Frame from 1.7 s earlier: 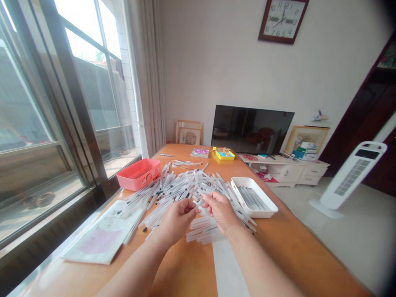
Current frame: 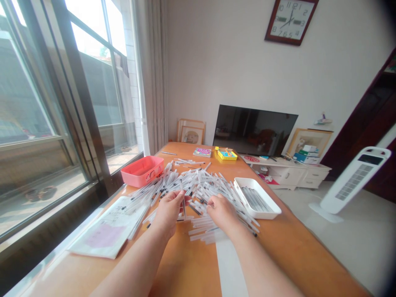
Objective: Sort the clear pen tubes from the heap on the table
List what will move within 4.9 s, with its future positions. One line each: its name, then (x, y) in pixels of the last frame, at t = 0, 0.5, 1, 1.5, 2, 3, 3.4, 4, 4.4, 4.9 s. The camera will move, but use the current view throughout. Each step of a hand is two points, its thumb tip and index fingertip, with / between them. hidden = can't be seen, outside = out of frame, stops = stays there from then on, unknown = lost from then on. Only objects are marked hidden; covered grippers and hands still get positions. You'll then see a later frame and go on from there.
clear pen with black ink: (183, 205) (183, 205) (184, 202) (186, 202) (189, 201) (192, 203) (192, 203) (197, 201) (201, 200) (237, 187)
left hand: (187, 191)/(187, 194) (186, 190)/(186, 194) (184, 189)/(182, 194) (178, 188)/(177, 191) (186, 190)/(181, 194) (188, 190)/(185, 195) (188, 190)/(186, 194) (191, 193)/(190, 193) (198, 196)/(197, 191) (189, 192)/(188, 190)
right hand: (211, 206)/(209, 207) (211, 205)/(211, 208) (206, 200)/(206, 202) (195, 210)/(194, 213) (196, 206)/(196, 206) (200, 201)/(199, 204) (200, 200)/(199, 204) (206, 198)/(203, 204) (208, 207)/(208, 207) (236, 192)/(235, 190)

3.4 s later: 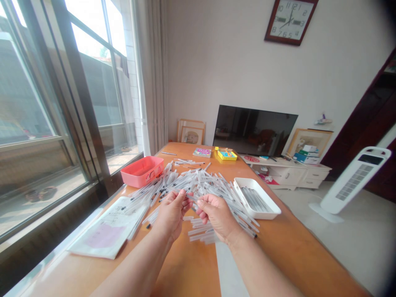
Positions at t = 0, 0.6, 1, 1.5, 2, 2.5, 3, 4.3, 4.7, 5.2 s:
clear pen with black ink: (191, 203) (196, 201) (200, 201) (236, 187) (253, 197) hidden hidden hidden hidden hidden
clear pen tube: hidden hidden hidden hidden hidden hidden hidden hidden (176, 196) (160, 189)
thin black ink refill: hidden hidden hidden hidden hidden hidden hidden (170, 230) (170, 230) (163, 235)
left hand: (188, 190)/(185, 195) (191, 193)/(189, 193) (197, 197)/(196, 192) (189, 193)/(187, 190) (187, 193)/(185, 192) (182, 191)/(180, 190) (183, 206)/(185, 206) (178, 198)/(177, 201) (179, 193)/(178, 196) (165, 185)/(165, 186)
right hand: (199, 201)/(198, 204) (205, 199)/(203, 205) (208, 208)/(208, 207) (235, 192)/(234, 191) (256, 200)/(256, 201) (254, 194)/(252, 196) (219, 205)/(218, 208) (182, 228)/(180, 227) (180, 227)/(177, 225) (174, 234)/(170, 231)

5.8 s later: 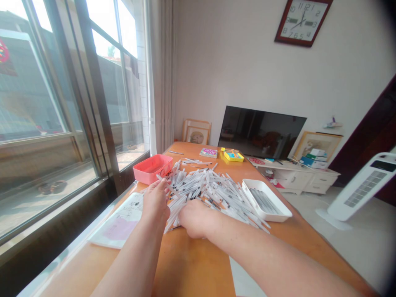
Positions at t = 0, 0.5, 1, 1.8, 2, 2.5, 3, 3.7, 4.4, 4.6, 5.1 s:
clear pen tube: (161, 180) (157, 181) (183, 187) (216, 205) (225, 210) (226, 211) (224, 208) (199, 203) (198, 199) stops
thin black ink refill: (180, 221) (182, 213) (221, 191) (243, 193) (244, 194) (235, 200) (227, 205) hidden hidden hidden hidden
left hand: (169, 179)/(167, 182) (161, 178)/(156, 180) (185, 187)/(184, 180) unknown
right hand: (188, 228)/(187, 226) (192, 215)/(189, 212) (225, 192)/(222, 189) (254, 185)/(249, 182) (255, 185)/(250, 182) (244, 188)/(241, 184) (233, 195)/(228, 188) (224, 208)/(217, 206) (224, 205)/(218, 204) (222, 203)/(217, 203) (217, 203)/(212, 203)

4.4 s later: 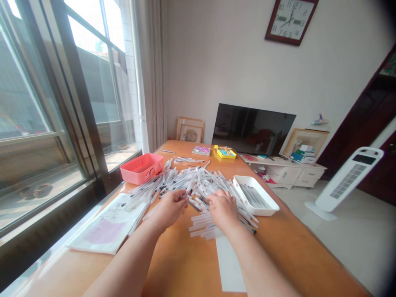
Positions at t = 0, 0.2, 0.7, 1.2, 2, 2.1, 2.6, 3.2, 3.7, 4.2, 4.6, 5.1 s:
clear pen tube: (186, 197) (187, 196) (187, 196) (189, 195) (206, 204) (206, 204) (207, 207) (207, 207) stops
left hand: (190, 198)/(189, 203) (190, 199)/(189, 203) (192, 199)/(189, 205) (194, 200)/(192, 205) (203, 213)/(200, 220) (204, 213)/(202, 220) (202, 214)/(200, 223) (202, 215)/(201, 221) (201, 214)/(200, 222) (202, 214)/(200, 221) (202, 214)/(201, 222) (204, 215)/(203, 223)
right hand: (212, 202)/(207, 202) (211, 200)/(206, 201) (206, 200)/(201, 201) (203, 197)/(202, 199) (218, 198)/(217, 199) (217, 198)/(216, 200) (216, 199)/(214, 202) (217, 201)/(215, 201) (216, 200)/(216, 205) (215, 197)/(222, 209) (218, 198)/(217, 205) (220, 195)/(218, 205)

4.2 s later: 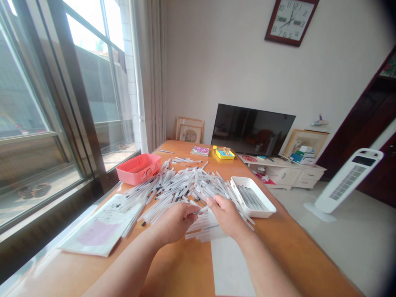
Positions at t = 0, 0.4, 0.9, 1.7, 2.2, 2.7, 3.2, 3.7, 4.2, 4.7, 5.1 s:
clear pen tube: (202, 210) (202, 209) (204, 209) (204, 207) (205, 206) (205, 207) (206, 204) (207, 204) (210, 201) (215, 199) (215, 198)
left hand: (196, 216)/(194, 224) (196, 216)/(195, 224) (198, 217)/(197, 225) (200, 215)/(200, 222) (201, 214)/(202, 220) (202, 213)/(198, 223) (203, 209)/(200, 222) (202, 210)/(195, 220) (184, 190)/(184, 191) (173, 201)/(178, 199) (176, 209)/(180, 210)
right hand: (210, 199)/(217, 211) (213, 200)/(212, 207) (215, 197)/(213, 207) (213, 197)/(211, 205) (215, 195)/(210, 203) (212, 196)/(211, 206) (215, 192)/(212, 200) (215, 192)/(212, 200) (221, 191)/(220, 196) (225, 191)/(226, 196) (225, 191)/(226, 195)

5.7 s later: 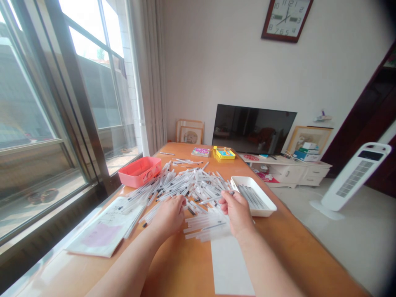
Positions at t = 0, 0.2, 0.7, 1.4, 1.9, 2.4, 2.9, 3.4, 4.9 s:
clear pen tube: (213, 198) (213, 198) (209, 200) (199, 200) (192, 202) (193, 202) (194, 202) (198, 201) (249, 196)
left hand: (180, 209)/(186, 208) (189, 207)/(191, 204) (195, 207)/(195, 205) (185, 193)/(187, 199) (182, 192)/(184, 200) (186, 191)/(187, 199) (187, 191)/(187, 199) (188, 191)/(190, 197) (191, 195)/(190, 202)
right hand: (223, 190)/(224, 196) (223, 189)/(224, 196) (221, 190)/(222, 196) (211, 196)/(212, 200) (200, 207)/(200, 209) (201, 206)/(203, 209) (202, 206)/(203, 209) (207, 203)/(205, 209) (252, 196)/(252, 196)

